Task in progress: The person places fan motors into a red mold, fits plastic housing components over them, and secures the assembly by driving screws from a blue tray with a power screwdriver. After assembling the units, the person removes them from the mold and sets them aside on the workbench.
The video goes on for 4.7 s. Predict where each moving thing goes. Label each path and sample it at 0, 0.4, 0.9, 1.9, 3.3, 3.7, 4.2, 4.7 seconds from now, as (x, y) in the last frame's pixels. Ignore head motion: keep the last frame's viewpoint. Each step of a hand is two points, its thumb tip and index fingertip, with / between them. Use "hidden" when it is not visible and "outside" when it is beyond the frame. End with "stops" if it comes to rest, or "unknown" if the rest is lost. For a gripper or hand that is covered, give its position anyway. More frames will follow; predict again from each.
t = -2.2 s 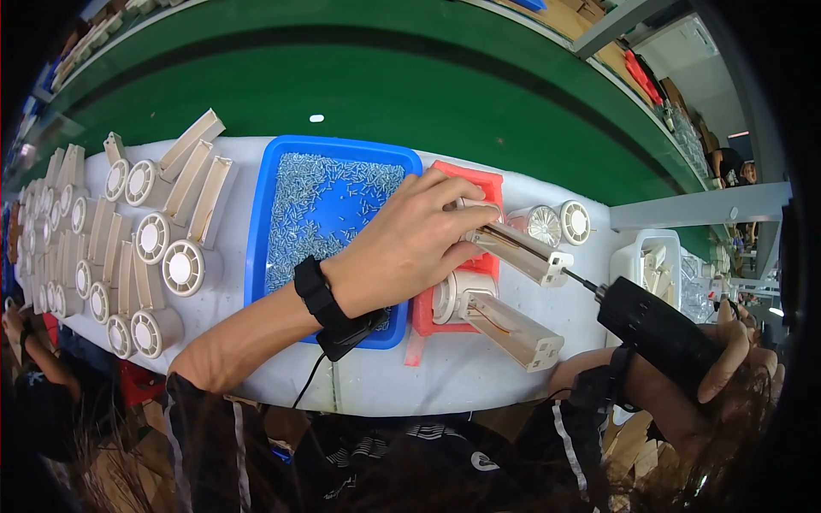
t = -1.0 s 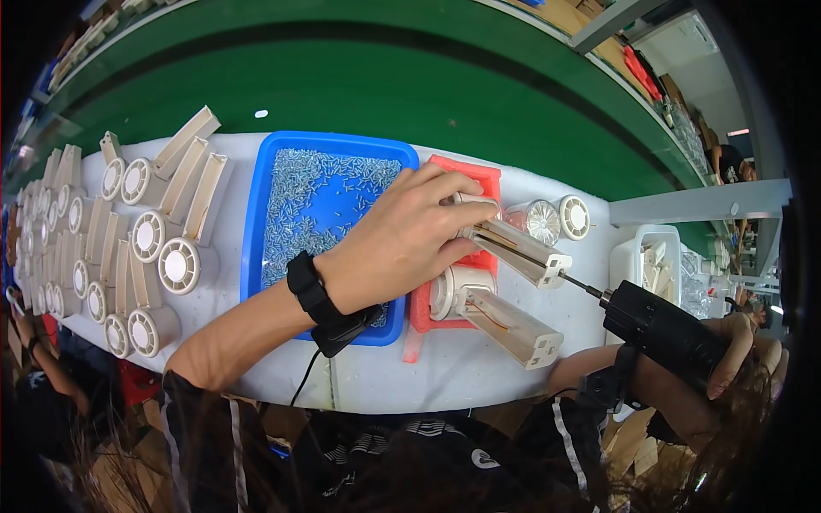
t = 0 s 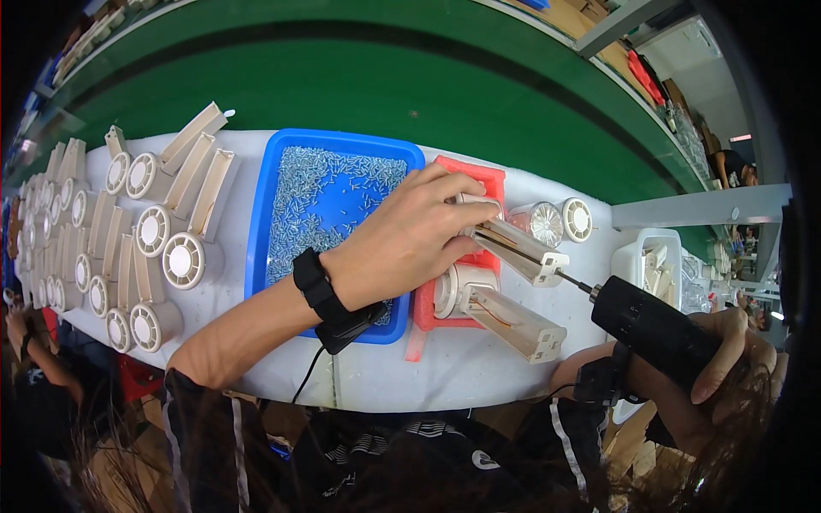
black power screwdriver: (652, 331) (690, 374) (696, 363) (677, 348) (589, 317) stops
pair of assembled beige handheld fans: (503, 278) (486, 261) (489, 250) (462, 227) (475, 206) (446, 64) (348, 47) (280, 47)
left hand: (465, 246)/(498, 215) (456, 243)/(481, 213) (481, 320)/(517, 272) (495, 283)/(512, 233) (512, 271)/(519, 208) (536, 87)/(524, 34) (345, 61)/(353, 37) (447, 137)/(465, 94)
right hand: (716, 451)/(725, 425) (724, 457)/(741, 437) (722, 412)/(734, 355) (698, 369)/(715, 356) (443, 336)/(448, 299) (427, 320)/(421, 280) (445, 323)/(438, 283) (520, 240)/(532, 191)

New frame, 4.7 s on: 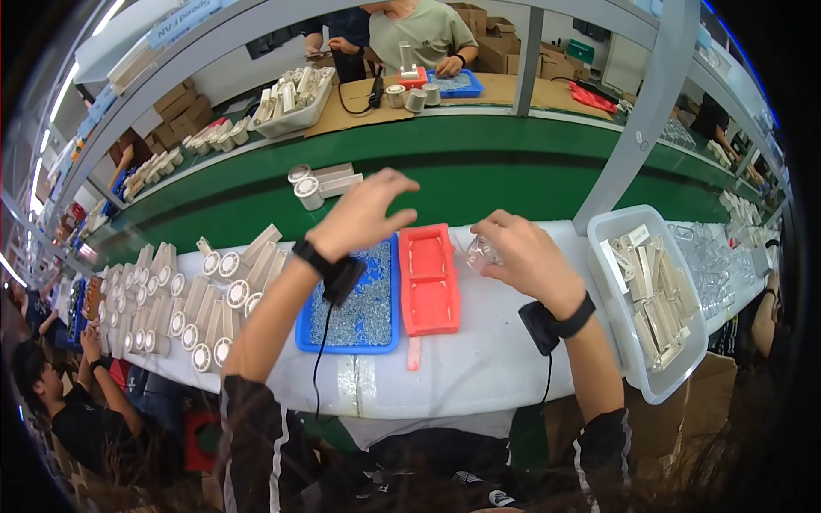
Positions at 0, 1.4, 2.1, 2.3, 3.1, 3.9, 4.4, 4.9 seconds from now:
round white fan motor: (484, 254) (432, 304) (427, 301) (433, 304) stops
beige plastic handle housing: hidden hidden hidden hidden (653, 263) (502, 320) (492, 296) (421, 282)
beige plastic handle housing: hidden hidden hidden hidden (664, 249) (512, 309) (505, 301) (505, 301)
left hand: (409, 218)/(414, 187) (452, 316)/(453, 259) (418, 329)/(418, 285) (418, 332)/(419, 288) (426, 333)/(428, 289) (432, 314)/(439, 306) (432, 313)/(444, 305) (438, 316)/(432, 305)
right hand: (485, 271)/(477, 232) (449, 326)/(421, 281) (636, 294)/(644, 274) (633, 290)/(642, 274) (655, 268)/(670, 252) (524, 345)/(531, 321) (519, 333)/(536, 290) (477, 314)/(469, 247)

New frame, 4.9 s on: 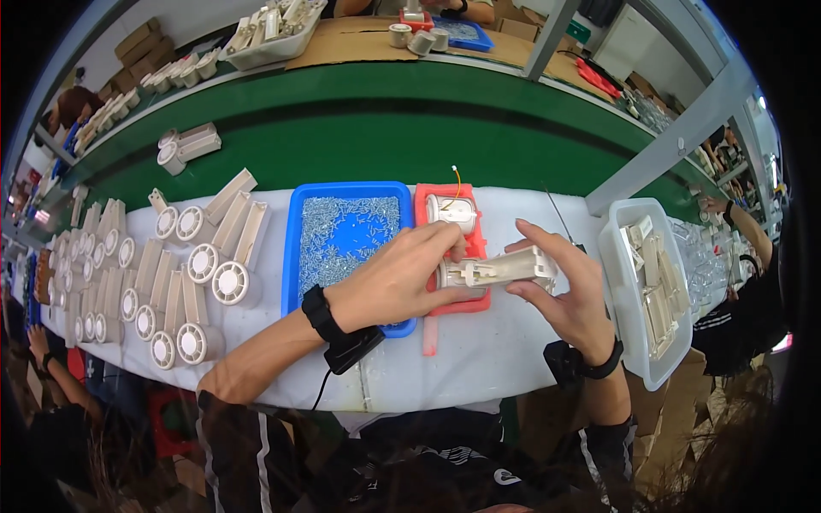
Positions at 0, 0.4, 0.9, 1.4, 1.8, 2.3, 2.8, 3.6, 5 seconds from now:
beige plastic handle housing: (500, 269) (485, 255) (471, 266) (469, 260) (492, 284) stops
beige plastic handle housing: (510, 272) (510, 272) hidden hidden hidden (531, 267) (552, 214) (543, 187) (477, 201)
left hand: (459, 292)/(450, 279) (450, 307)/(420, 289) (447, 314)/(426, 293) (448, 313)/(423, 291) (447, 314)/(428, 296) (440, 308)/(427, 292) (441, 220)/(440, 195) (459, 235)/(464, 228) (454, 242)/(420, 228)
right hand: (509, 294)/(519, 219) (472, 289)/(484, 218) (479, 292)/(480, 238) (471, 289)/(479, 255) (485, 299)/(488, 254) (539, 286)/(543, 260) (555, 239)/(574, 212) (542, 210)/(540, 180) (475, 223)/(478, 176)

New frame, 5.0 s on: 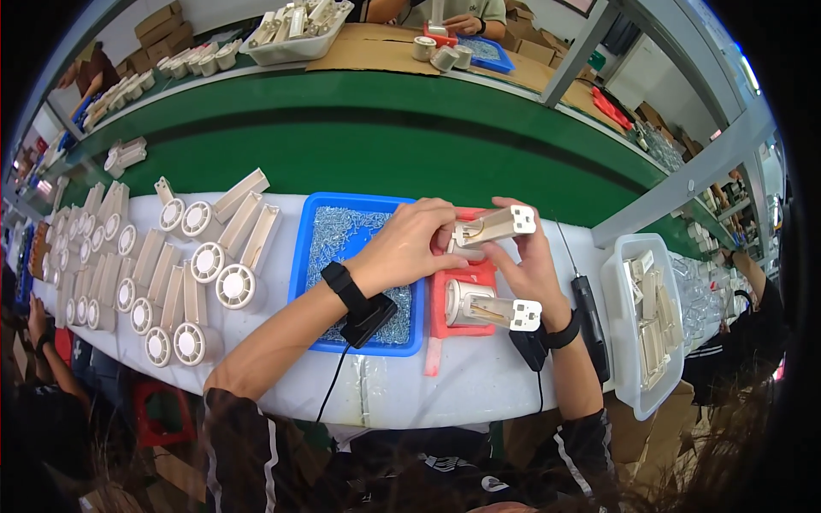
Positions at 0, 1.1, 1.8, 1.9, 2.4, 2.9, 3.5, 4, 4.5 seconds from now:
black power screwdriver: (589, 327) (589, 327) (589, 327) (589, 327) (602, 336) (658, 385) (666, 298) (672, 351) (671, 399)
beige plastic handle housing: (507, 312) (507, 312) (507, 312) (507, 312) (507, 312) (507, 312) (507, 312) (510, 316) (516, 327)
left hand: (464, 265)/(432, 248) (463, 267)/(434, 254) (448, 263)/(434, 245) (430, 261)/(414, 245) (438, 257)/(429, 244) (437, 272)/(432, 254) (464, 313)/(470, 279) (477, 332)/(485, 303) (473, 333)/(492, 307)
right hand: (487, 247)/(495, 201) (481, 246)/(486, 215) (507, 272)/(516, 243) (560, 321)/(574, 294) (581, 381)/(598, 359) (668, 425)/(685, 389) (677, 269)/(739, 297) unknown

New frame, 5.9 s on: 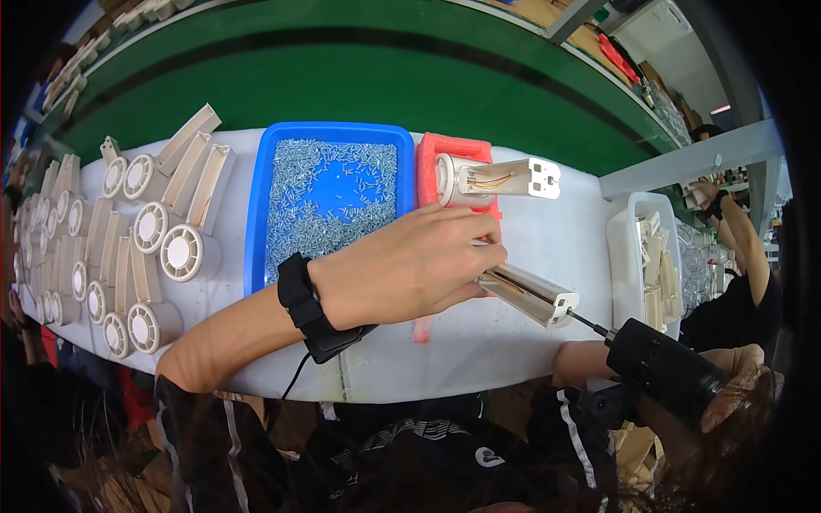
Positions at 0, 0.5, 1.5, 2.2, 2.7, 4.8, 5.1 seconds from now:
black power screwdriver: (665, 369) (665, 374) (678, 350) (670, 345) (685, 358) hidden (725, 344)
left hand: (479, 294)/(487, 267) (477, 294)/(505, 261) (477, 293)/(501, 256) (475, 289)/(499, 256) (481, 295)/(496, 261) (378, 270)/(376, 229) (375, 267)/(372, 251)

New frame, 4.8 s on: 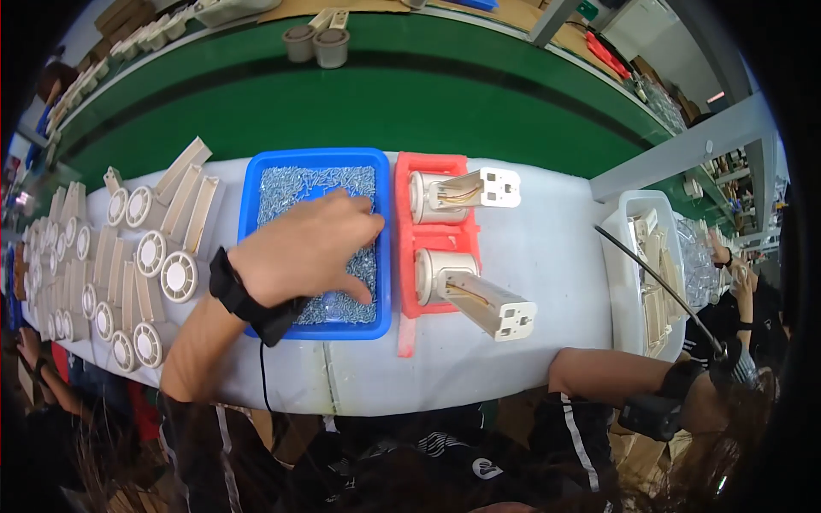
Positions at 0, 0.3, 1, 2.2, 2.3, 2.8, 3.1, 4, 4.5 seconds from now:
black power screwdriver: hidden (726, 339) (666, 290) (662, 271) (661, 272) (657, 277) (652, 293) (633, 292) (645, 289)
beige plastic handle housing: (478, 190) (478, 190) (478, 190) (478, 190) (478, 190) (478, 190) (471, 222) (482, 219) (485, 221)
left hand: (360, 287)/(356, 249) (357, 285)/(353, 269) (420, 238)/(424, 226) (426, 243)/(408, 224) (425, 243)/(408, 225) (428, 241)/(408, 224) (433, 237)/(436, 203) (423, 232)/(449, 186) (427, 230)/(457, 188)

